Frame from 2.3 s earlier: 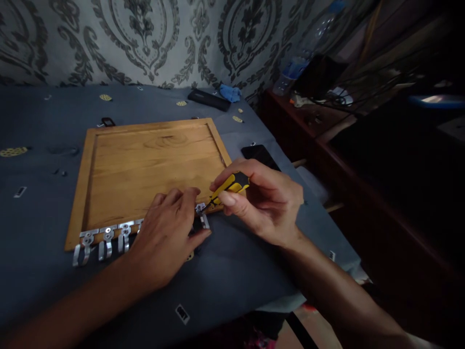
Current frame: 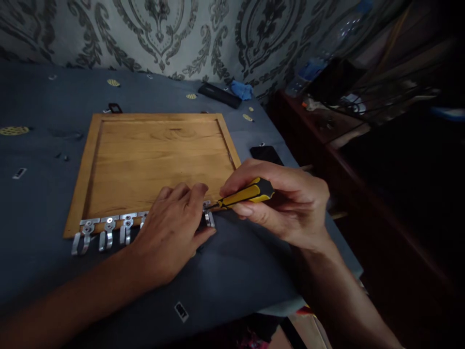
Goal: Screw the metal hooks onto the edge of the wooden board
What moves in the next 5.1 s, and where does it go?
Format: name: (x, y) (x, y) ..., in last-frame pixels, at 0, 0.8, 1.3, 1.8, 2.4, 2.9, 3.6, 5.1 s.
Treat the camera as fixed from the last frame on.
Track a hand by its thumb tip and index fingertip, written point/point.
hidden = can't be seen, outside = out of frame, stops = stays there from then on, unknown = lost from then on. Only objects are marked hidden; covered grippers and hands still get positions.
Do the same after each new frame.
yellow and black screwdriver: (241, 196) (252, 189) (245, 186) (246, 190) (238, 187) (237, 187) (248, 189) (238, 192)
right hand: (224, 210)/(225, 195) (239, 195)/(233, 183) (234, 191)/(228, 182) (233, 199)/(225, 190) (218, 200)/(222, 192) (221, 196)/(221, 190) (233, 193)/(233, 193) (216, 207)/(230, 201)

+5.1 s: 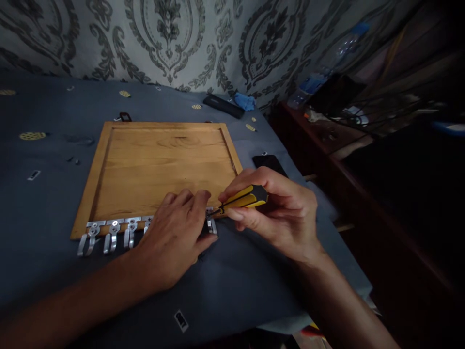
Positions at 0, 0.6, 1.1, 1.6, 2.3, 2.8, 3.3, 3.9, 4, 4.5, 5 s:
yellow and black screwdriver: (240, 200) (242, 198) (254, 191) (244, 193) (241, 199) (238, 198) (239, 197) (242, 198) (241, 197) (241, 200) (305, 185)
right hand: (219, 213)/(232, 209) (229, 206)/(237, 200) (243, 188)/(248, 198) (229, 198)/(232, 199) (222, 209)/(224, 201) (218, 210)/(226, 204) (216, 208)/(228, 204) (225, 200)/(234, 203) (222, 199)/(233, 201) (219, 201)/(233, 205) (290, 179)/(278, 179)

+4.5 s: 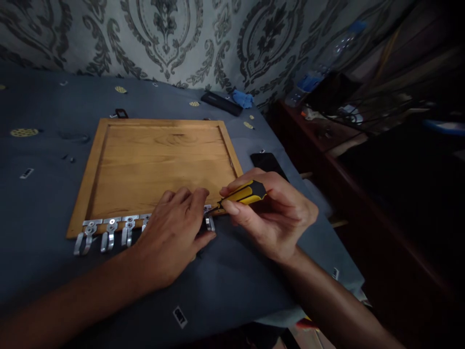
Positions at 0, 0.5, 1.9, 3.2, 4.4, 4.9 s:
yellow and black screwdriver: (239, 197) (303, 181) (241, 195) (244, 198) (253, 181) (241, 184)
right hand: (217, 198)/(231, 202) (288, 175)/(276, 175) (225, 205)/(224, 196) (225, 215)/(224, 206) (227, 192)/(236, 193) (219, 195)/(229, 198)

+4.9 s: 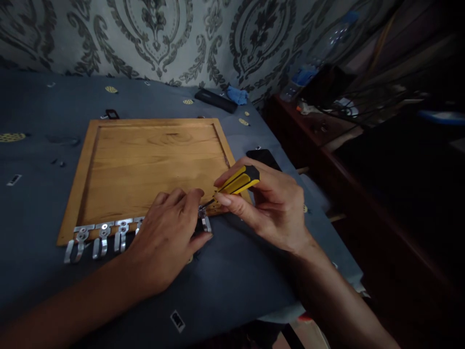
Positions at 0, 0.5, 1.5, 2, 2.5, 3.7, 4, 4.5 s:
left hand: (201, 228)/(204, 206) (203, 228)/(205, 207) (202, 228)/(203, 206) (166, 201)/(162, 178) (32, 176)/(45, 168) (9, 159)/outside (13, 158)/(3, 149) unknown
right hand: (211, 196)/(222, 198) (213, 205)/(220, 203) (215, 193)/(222, 196) (214, 194)/(220, 197) (213, 193)/(219, 195) (215, 190)/(220, 195) (216, 186)/(222, 194) (218, 184)/(219, 189)

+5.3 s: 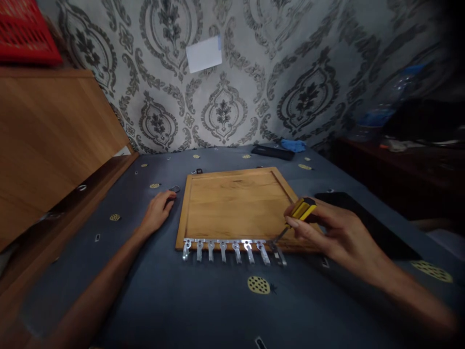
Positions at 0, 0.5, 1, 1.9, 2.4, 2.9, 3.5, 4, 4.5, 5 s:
yellow and black screwdriver: (298, 214) (301, 215) (301, 215) (308, 218) (307, 215) (308, 215) (306, 217) (311, 216) (307, 217) (305, 219)
left hand: (178, 202)/(177, 196) (176, 204)/(177, 203) (176, 199)/(176, 197) (289, 228)/(285, 223) (297, 231)/(291, 229) unknown
right hand: (289, 218)/(292, 226) (287, 222)/(295, 228) (288, 220)/(294, 226) (297, 227)/(316, 236) (297, 223)/(319, 234) (298, 223)/(318, 235) (295, 225)/(303, 230) (295, 221)/(301, 227) (292, 222)/(297, 228) (287, 225)/(298, 229)

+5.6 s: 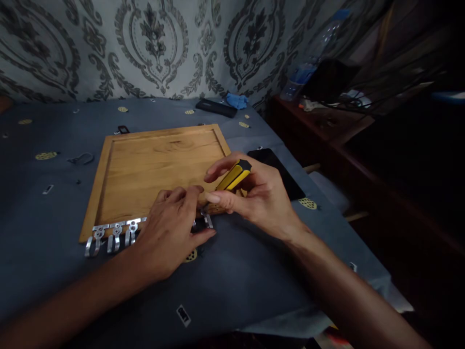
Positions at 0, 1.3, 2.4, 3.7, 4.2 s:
yellow and black screwdriver: (231, 179) (222, 181) (222, 181) (213, 181) (223, 179)
right hand: (202, 197)/(210, 178) (205, 192)/(214, 193) (210, 194)/(210, 193) (195, 197)/(202, 194) (203, 191)/(211, 188)

